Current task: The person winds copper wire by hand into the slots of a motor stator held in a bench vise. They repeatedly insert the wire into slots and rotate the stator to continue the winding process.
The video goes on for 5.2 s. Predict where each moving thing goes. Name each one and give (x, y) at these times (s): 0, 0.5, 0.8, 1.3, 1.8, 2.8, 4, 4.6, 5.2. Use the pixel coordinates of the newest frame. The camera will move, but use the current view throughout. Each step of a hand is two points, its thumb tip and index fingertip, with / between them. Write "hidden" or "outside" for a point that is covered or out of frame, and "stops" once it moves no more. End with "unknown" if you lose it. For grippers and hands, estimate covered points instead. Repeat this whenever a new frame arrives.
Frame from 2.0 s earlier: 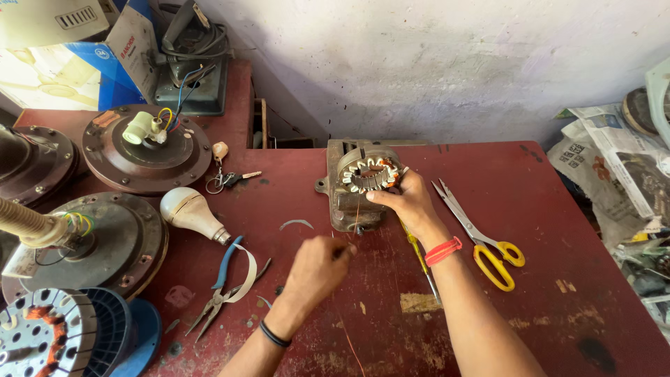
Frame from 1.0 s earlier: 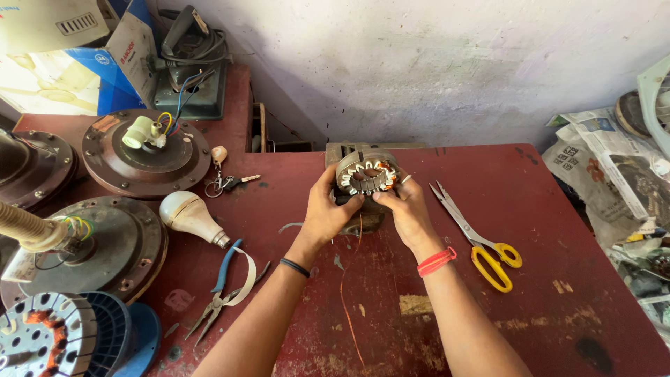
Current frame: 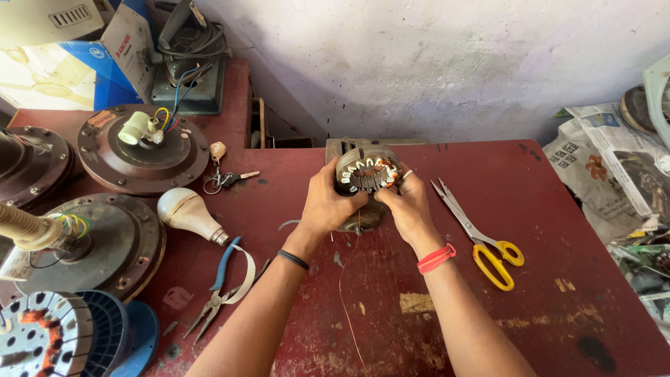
thin copper wire: (341, 272) (342, 277) (341, 274) (340, 275) (349, 266) (361, 265) (358, 235) (367, 252) (365, 234)
left hand: (363, 195)/(354, 170) (363, 195)/(355, 164) (362, 195)/(355, 168) (360, 193)/(352, 165) (363, 264)/(332, 231) (367, 288)/(372, 314) (349, 199)/(359, 229) (352, 183)/(372, 204) (355, 194)/(369, 218)
right hand: (377, 193)/(377, 167) (377, 192)/(379, 166) (379, 193)/(379, 168) (380, 192)/(376, 169) (390, 201)/(406, 176) (363, 212)/(365, 201) (373, 200)/(389, 191) (397, 166)/(373, 155) (376, 185)/(373, 165)

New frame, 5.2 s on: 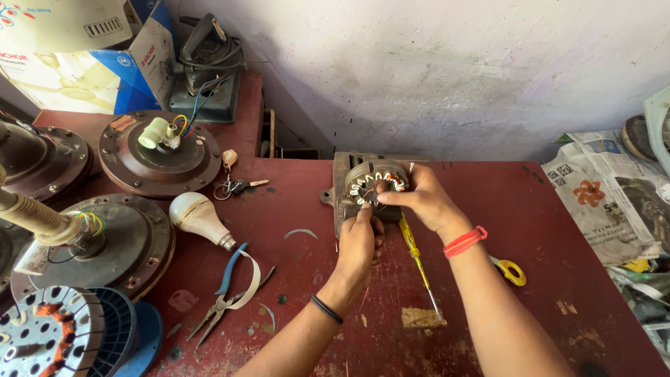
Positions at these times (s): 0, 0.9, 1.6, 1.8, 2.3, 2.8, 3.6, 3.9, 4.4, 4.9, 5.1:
thin copper wire: (372, 246) (369, 256) (381, 258) (383, 256) (379, 255) (375, 255) (377, 264) (373, 263) (377, 263) (376, 259) (375, 255)
left hand: (363, 206)/(376, 230) (364, 214)/(371, 223) (329, 173)/(349, 170) (340, 167)/(361, 172) (346, 164)/(361, 181) (346, 161)/(356, 179) (343, 166)/(356, 176) (348, 166)/(359, 176) (349, 197)/(372, 182) (376, 206)/(373, 186) (376, 207)/(375, 186)
right hand: (384, 198)/(382, 179) (371, 241)/(374, 228) (379, 225)/(381, 218) (379, 225)/(381, 216) (375, 223)/(377, 217) (367, 215)/(378, 199) (372, 214)/(378, 206) (372, 216)/(379, 206) (371, 219)/(381, 208) (374, 223)/(380, 214) (373, 233)/(375, 225)

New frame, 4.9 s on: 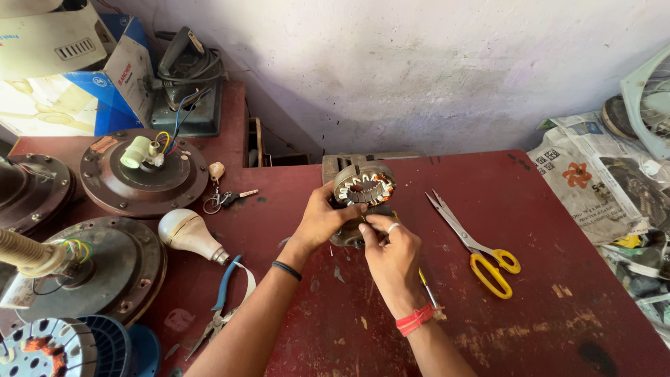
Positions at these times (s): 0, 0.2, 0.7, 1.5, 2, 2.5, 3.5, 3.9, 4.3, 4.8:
thin copper wire: (370, 262) (367, 257) (365, 259) (357, 249) (363, 264) (358, 265) (361, 264) stops
left hand: (365, 208)/(361, 188) (365, 209)/(362, 187) (366, 213)/(363, 189) (363, 209)/(360, 188) (365, 211)/(360, 188) (359, 208)/(349, 179) (358, 209)/(345, 180) stops
right hand: (364, 226)/(369, 215) (364, 235)/(366, 227) (364, 252)/(366, 246) (360, 258)/(361, 250) (372, 207)/(380, 168) (371, 209)/(375, 176) (374, 206)/(376, 184) stops

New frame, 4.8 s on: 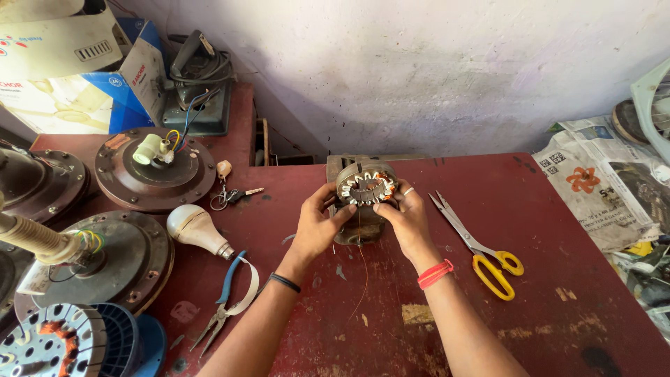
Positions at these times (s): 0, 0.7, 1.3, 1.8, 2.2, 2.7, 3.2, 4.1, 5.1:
thin copper wire: (365, 262) (365, 262) (351, 283) (357, 277) (358, 269) (360, 242) (359, 232) (358, 225) (359, 240)
left hand: (355, 208)/(350, 185) (354, 231)/(325, 206) (351, 344)/(348, 358) (357, 334)/(364, 339) (354, 282)/(359, 282) (361, 253)/(360, 263) (354, 227)/(360, 234) (359, 229)/(364, 237) (361, 210)/(363, 219)
right hand: (377, 206)/(382, 184) (376, 212)/(382, 184) (375, 212)/(384, 180) (375, 212)/(383, 181) (378, 216)/(387, 201) (362, 231)/(361, 214) (368, 222)/(367, 216) (372, 208)/(376, 198) (373, 209)/(394, 176)

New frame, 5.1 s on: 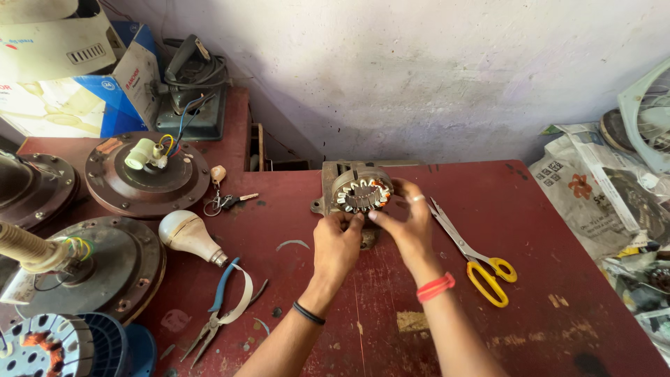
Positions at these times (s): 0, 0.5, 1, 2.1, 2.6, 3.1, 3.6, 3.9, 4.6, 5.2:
thin copper wire: (356, 246) (359, 253) (353, 259) (345, 251) (342, 262) (328, 290) (331, 284) (330, 287) (335, 307) (329, 311)
left hand: (358, 216)/(360, 225) (358, 209)/(361, 220) (355, 207)/(359, 223) (355, 228)/(353, 243) (358, 233)/(353, 246) (356, 219)/(329, 193) (359, 212)/(342, 180) (359, 213)/(348, 187) stops
right hand: (370, 216)/(391, 182) (377, 214)/(369, 191) (370, 219)/(360, 198) (368, 219)/(360, 197) (366, 217)/(362, 196) (366, 214)/(363, 198) (373, 213)/(370, 197) (376, 213)/(372, 204) stops

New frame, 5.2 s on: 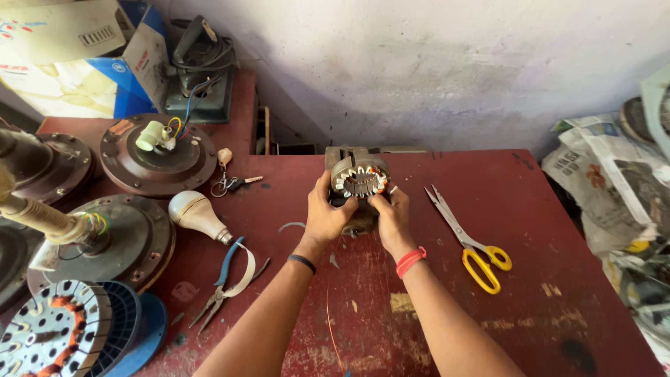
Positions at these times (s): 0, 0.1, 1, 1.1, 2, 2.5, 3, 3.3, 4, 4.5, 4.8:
thin copper wire: (328, 288) (327, 283) (326, 279) (326, 279) (330, 262) (328, 250) (340, 238) (345, 230) (353, 224) (354, 211) (355, 212)
left hand: (354, 199)/(345, 176) (354, 198)/(345, 177) (359, 199)/(348, 175) (360, 202)/(347, 175) (323, 321)/(328, 321) (309, 288)/(316, 303) (324, 269)/(331, 269) (332, 265)/(338, 264) (342, 246)/(346, 259) (344, 204)/(355, 218) (350, 205)/(356, 229)
right hand: (372, 198)/(369, 192) (373, 199)/(368, 190) (377, 199)/(375, 186) (374, 198)/(374, 184) (373, 202)/(369, 188) (372, 201)/(373, 191) (374, 202)/(386, 191) (355, 211)/(359, 194) (356, 207)/(356, 197) (365, 204)/(361, 198) (365, 203)/(367, 201)

